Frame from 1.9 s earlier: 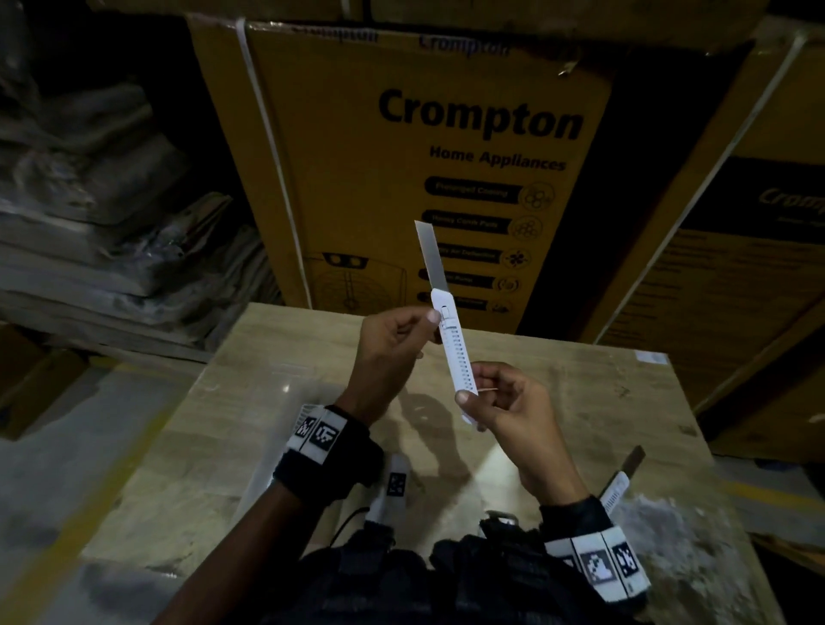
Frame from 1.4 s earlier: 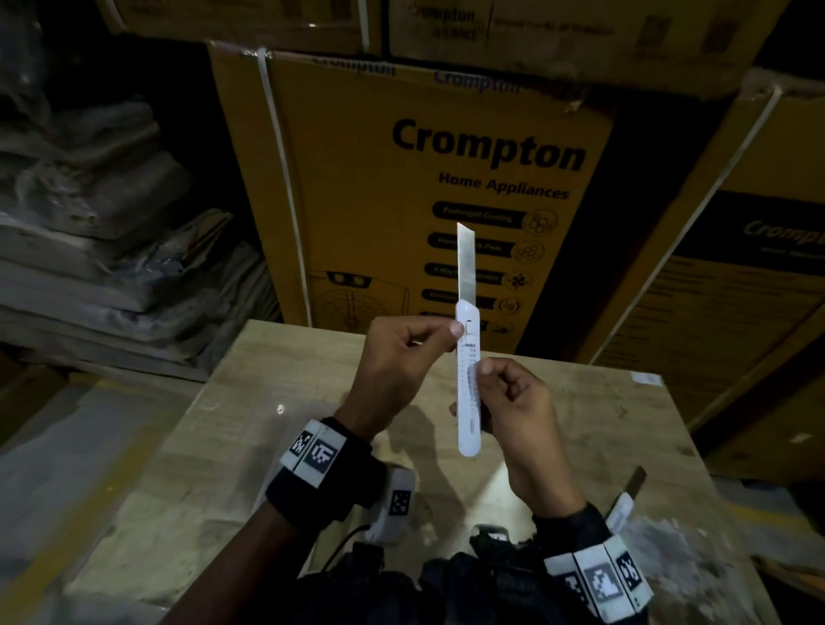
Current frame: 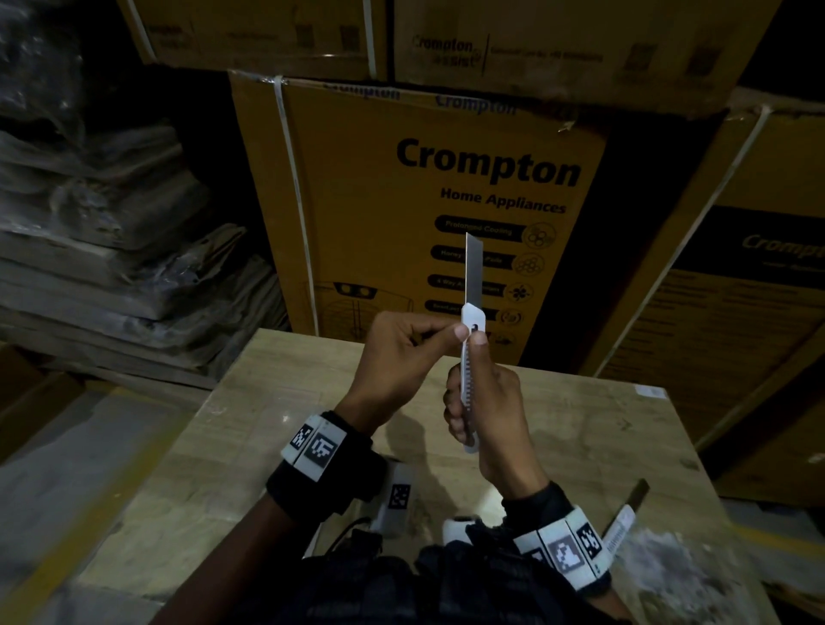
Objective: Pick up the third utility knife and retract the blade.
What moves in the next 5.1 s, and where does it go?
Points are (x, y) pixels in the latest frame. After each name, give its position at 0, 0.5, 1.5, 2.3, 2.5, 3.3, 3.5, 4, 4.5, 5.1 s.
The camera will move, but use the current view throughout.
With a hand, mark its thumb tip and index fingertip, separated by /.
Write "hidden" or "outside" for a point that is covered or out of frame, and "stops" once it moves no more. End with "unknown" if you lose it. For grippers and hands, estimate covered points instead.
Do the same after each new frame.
white utility knife: (472, 348) (482, 347) (481, 343) (440, 386) (430, 389) (495, 388) (502, 395) (511, 360) (490, 346) (494, 336)
left hand: (458, 328)/(468, 324) (469, 329)/(478, 323) (466, 317)/(478, 313) (428, 370)/(437, 370) (418, 368)/(427, 364) (476, 380)/(486, 378) (488, 381)/(496, 389) (495, 355)/(503, 352) (471, 332)/(479, 328) (478, 320)/(490, 316)
right hand: (479, 332)/(457, 398) (491, 333)/(480, 403) (491, 343)/(455, 383) (443, 397)/(409, 426) (438, 394)/(407, 428) (503, 403)/(483, 437) (510, 402)/(486, 437) (521, 373)/(512, 426) (498, 361)/(474, 404) (501, 359)/(481, 392)

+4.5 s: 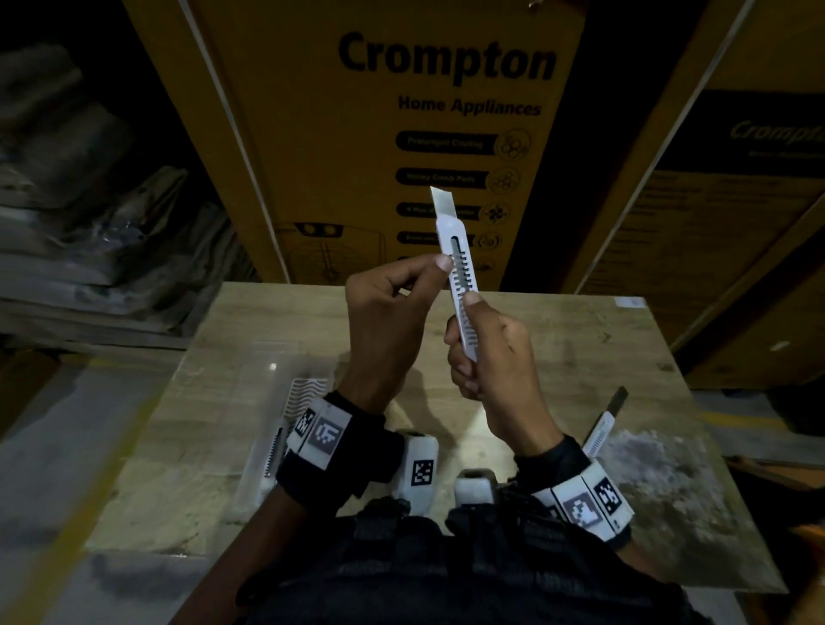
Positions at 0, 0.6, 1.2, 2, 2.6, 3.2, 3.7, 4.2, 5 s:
white utility knife: (460, 276) (464, 264) (458, 256) (472, 261) (468, 266) (456, 274) (425, 281) (441, 308) (450, 293)
left hand: (439, 262)/(447, 256) (444, 248)/(457, 242) (439, 235)/(449, 228) (452, 241)/(459, 233) (446, 246)/(458, 238) (440, 245)/(453, 253) (418, 238)/(426, 272) (443, 262)/(440, 296) (442, 245)/(444, 280)
right hand: (470, 291)/(448, 340) (473, 288)/(455, 327) (474, 280)/(456, 329) (477, 286)/(448, 315) (473, 299)/(443, 309) (458, 306)/(428, 304) (440, 325)/(427, 345) (446, 336)/(460, 375) (461, 321)/(466, 354)

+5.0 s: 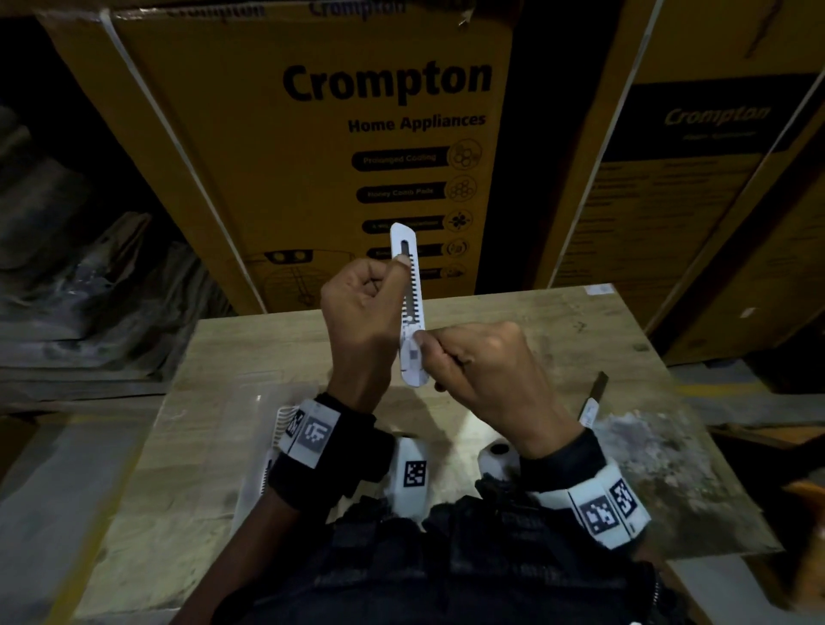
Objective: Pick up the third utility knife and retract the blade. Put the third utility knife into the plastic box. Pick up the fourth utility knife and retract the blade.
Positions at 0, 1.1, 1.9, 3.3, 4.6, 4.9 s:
white utility knife: (410, 304) (420, 312) (323, 443) (295, 487) (289, 491) (289, 491)
white utility knife: (589, 410) (589, 410) (589, 410) (589, 410) (587, 429) (556, 439)
left hand: (398, 259)/(403, 292) (391, 305)/(395, 305) (236, 441)/(243, 451) (261, 477)/(257, 458) (479, 488)/(482, 468) (483, 481)/(482, 465)
right hand: (423, 330)/(434, 361) (444, 349)/(437, 335) (324, 460)/(323, 466) (349, 483)/(345, 487) (570, 448)/(583, 441) (561, 463)/(572, 444)

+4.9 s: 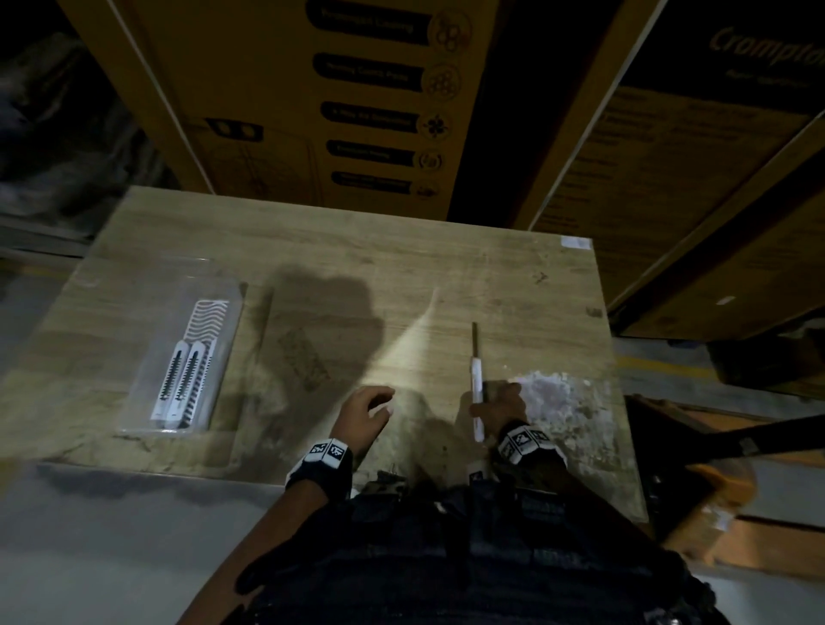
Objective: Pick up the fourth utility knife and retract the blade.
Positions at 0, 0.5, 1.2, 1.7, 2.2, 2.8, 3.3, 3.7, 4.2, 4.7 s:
white utility knife: (477, 384) (392, 312) (308, 207) (341, 168) (364, 181) (371, 181) (350, 177) (346, 187) (345, 206) (363, 232)
left hand: (387, 409)/(393, 394) (353, 302)/(363, 307) (256, 189)/(265, 182) (289, 146)/(307, 165) (316, 154)/(331, 151) (325, 153)/(335, 146) (300, 152)/(309, 136) (301, 168)/(302, 151) (306, 187)/(308, 170) (319, 219)/(326, 206)
right hand: (470, 408)/(489, 392) (385, 346)/(381, 331) (294, 199)/(279, 260) (327, 144)/(291, 225) (350, 166)/(318, 232) (361, 168)/(331, 240) (344, 185)/(309, 249) (335, 195)/(313, 267) (335, 217)/(298, 262) (350, 263)/(317, 292)

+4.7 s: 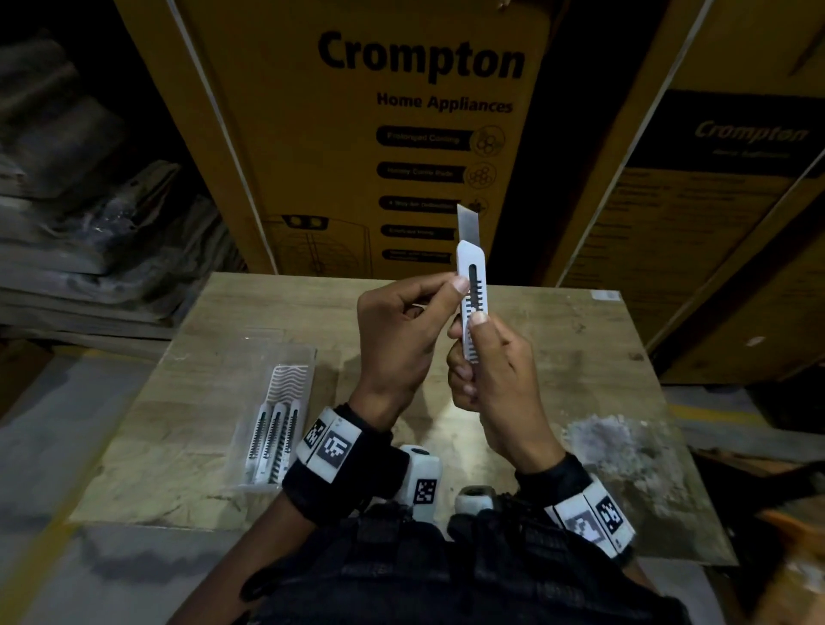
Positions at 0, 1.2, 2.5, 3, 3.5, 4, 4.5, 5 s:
white utility knife: (473, 291) (376, 282) (410, 274) (408, 271) (400, 276) (408, 299) (396, 332) (357, 329)
left hand: (456, 282)/(463, 273) (358, 272)/(363, 266) (394, 270)/(399, 263) (387, 267)/(394, 261) (381, 273)/(385, 264) (392, 290)/(398, 291) (381, 318)/(390, 323) (355, 298)/(362, 327)
right hand: (476, 313)/(451, 337) (385, 299)/(361, 328) (412, 293)/(396, 326) (407, 299)/(389, 322) (401, 308)/(380, 323) (405, 339)/(385, 341) (393, 366)/(368, 363) (376, 383)/(372, 364)

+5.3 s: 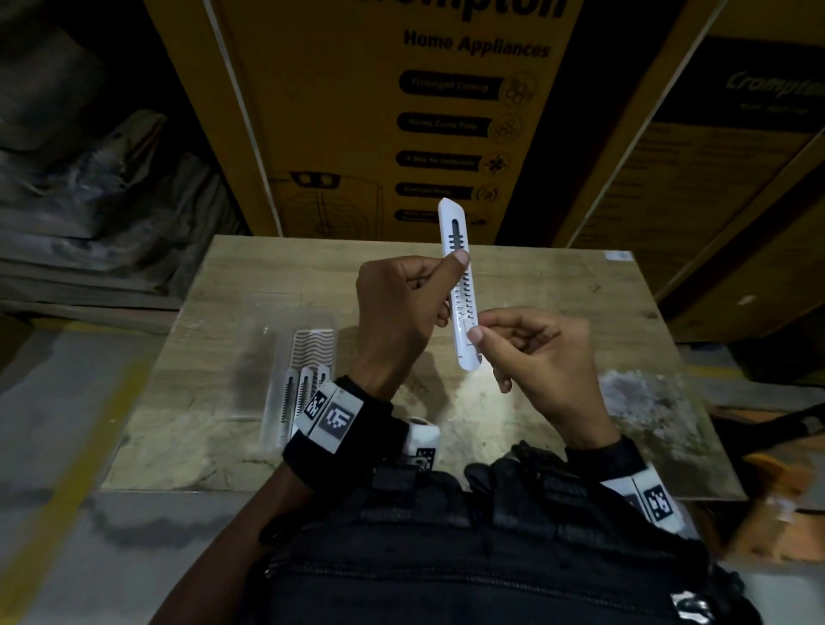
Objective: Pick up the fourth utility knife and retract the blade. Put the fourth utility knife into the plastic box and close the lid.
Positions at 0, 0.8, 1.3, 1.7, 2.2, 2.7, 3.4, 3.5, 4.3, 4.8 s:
white utility knife: (460, 283) (531, 240) (609, 233) (637, 257) (553, 274) (425, 322) (307, 401) (303, 402) (371, 386) (371, 386)
clear plastic box: (302, 383) (302, 383) (302, 383) (302, 383) (302, 383) (302, 383) (302, 383) (302, 383) (365, 371) (359, 370)
clear plastic lid: (250, 358) (250, 358) (250, 358) (250, 358) (250, 358) (250, 358) (250, 358) (250, 358) (275, 350) (310, 321)
left hand: (458, 250)/(462, 281) (535, 209)/(536, 252) (617, 213)/(617, 237) (645, 230)/(648, 261) (556, 256)/(565, 275) (379, 332)/(386, 352) (244, 398)/(239, 382) (244, 410)/(225, 388) (255, 401)/(251, 397) (278, 321)/(281, 326)
right hand: (476, 331)/(475, 322) (554, 283)/(546, 287) (616, 289)/(605, 298) (659, 300)/(670, 318) (568, 319)/(555, 314) (423, 355)/(425, 349) (302, 415)/(323, 413) (301, 422)/(319, 422) (382, 408)/(390, 415) (396, 334)/(389, 347)

